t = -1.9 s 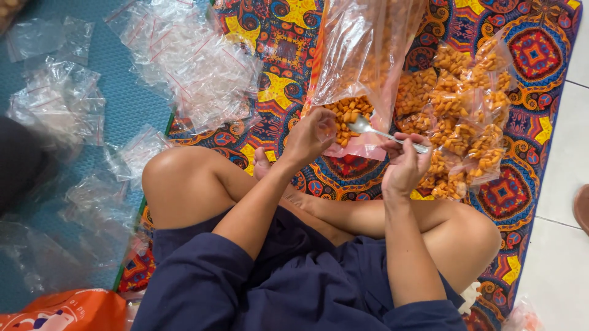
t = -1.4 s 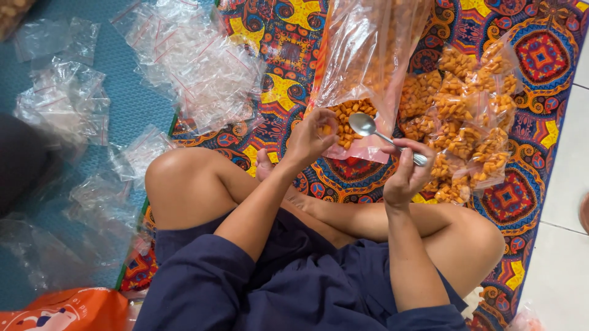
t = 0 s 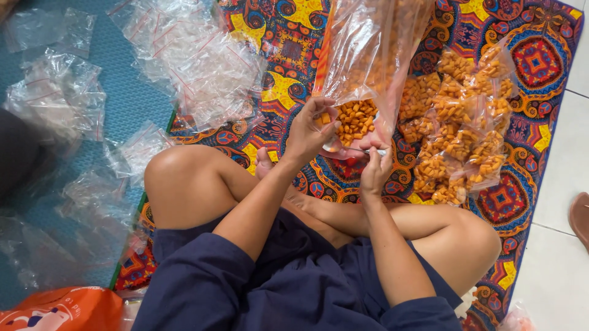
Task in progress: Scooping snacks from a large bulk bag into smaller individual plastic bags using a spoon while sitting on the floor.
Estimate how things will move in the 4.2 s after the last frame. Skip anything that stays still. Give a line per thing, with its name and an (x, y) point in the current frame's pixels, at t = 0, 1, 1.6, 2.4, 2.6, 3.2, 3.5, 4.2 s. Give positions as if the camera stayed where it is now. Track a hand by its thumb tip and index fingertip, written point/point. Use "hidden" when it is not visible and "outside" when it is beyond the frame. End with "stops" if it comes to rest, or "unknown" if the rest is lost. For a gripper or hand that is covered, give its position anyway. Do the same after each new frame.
metal spoon: (355, 149) (349, 146) (392, 141) (394, 144) (377, 149) (355, 150) (354, 146) (390, 142)
small clear plastic bag: (322, 120) (323, 119) (331, 129) (332, 130) (326, 125) (322, 121) (323, 120) (333, 129)
left hand: (341, 122)/(335, 102) (342, 124)/(336, 103) (343, 138)/(344, 113) (344, 139)/(344, 111) (343, 129)/(338, 106) (339, 125)/(334, 102) (339, 125)/(332, 100) (346, 141)/(345, 111)
right hand: (377, 147)/(376, 144) (362, 147)/(362, 145) (423, 149)/(423, 144) (414, 158)/(413, 148) (382, 144)/(384, 139) (366, 145)/(365, 142) (374, 147)/(373, 143) (422, 150)/(421, 145)

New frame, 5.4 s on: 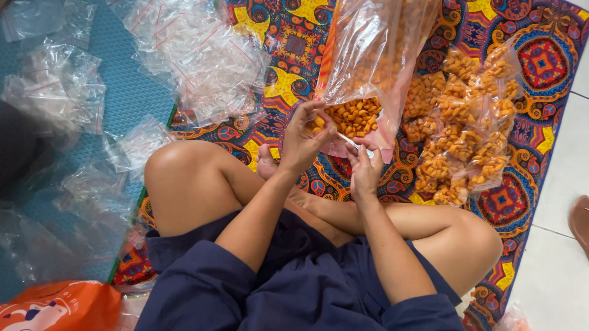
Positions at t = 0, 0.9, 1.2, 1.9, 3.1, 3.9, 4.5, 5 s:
metal spoon: (348, 141) (391, 146) (365, 151) (367, 147) (367, 147) (356, 145) (393, 140) (388, 142)
small clear plastic bag: (316, 124) (342, 135) (343, 140) (340, 137) (321, 119) (323, 120) (332, 129) (328, 126)
left hand: (336, 130)/(327, 104) (348, 148)/(351, 117) (350, 152)/(355, 117) (350, 146)/(349, 108) (339, 119)/(327, 90) (341, 124)/(333, 96) (345, 142)/(346, 111) (342, 136)/(341, 104)
right hand: (363, 146)/(361, 141) (424, 147)/(423, 140) (380, 157)/(378, 146) (388, 158)/(380, 153) (379, 141)/(376, 139) (378, 145)/(375, 142) (430, 151)/(430, 144) (412, 149)/(411, 141)

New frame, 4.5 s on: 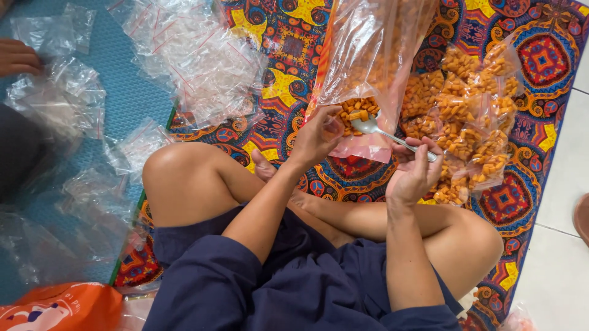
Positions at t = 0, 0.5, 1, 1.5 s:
metal spoon: (390, 138) (385, 140) (356, 144) (358, 143)
small clear plastic bag: (329, 128) (325, 125) (319, 117) (320, 119)
left hand: (342, 141)/(342, 109) (339, 134)/(338, 103) (335, 120)/(327, 93) (338, 125)/(331, 96)
right hand: (428, 148)/(427, 142) (409, 146)/(407, 139) (370, 143)/(369, 140) (377, 146)/(378, 140)

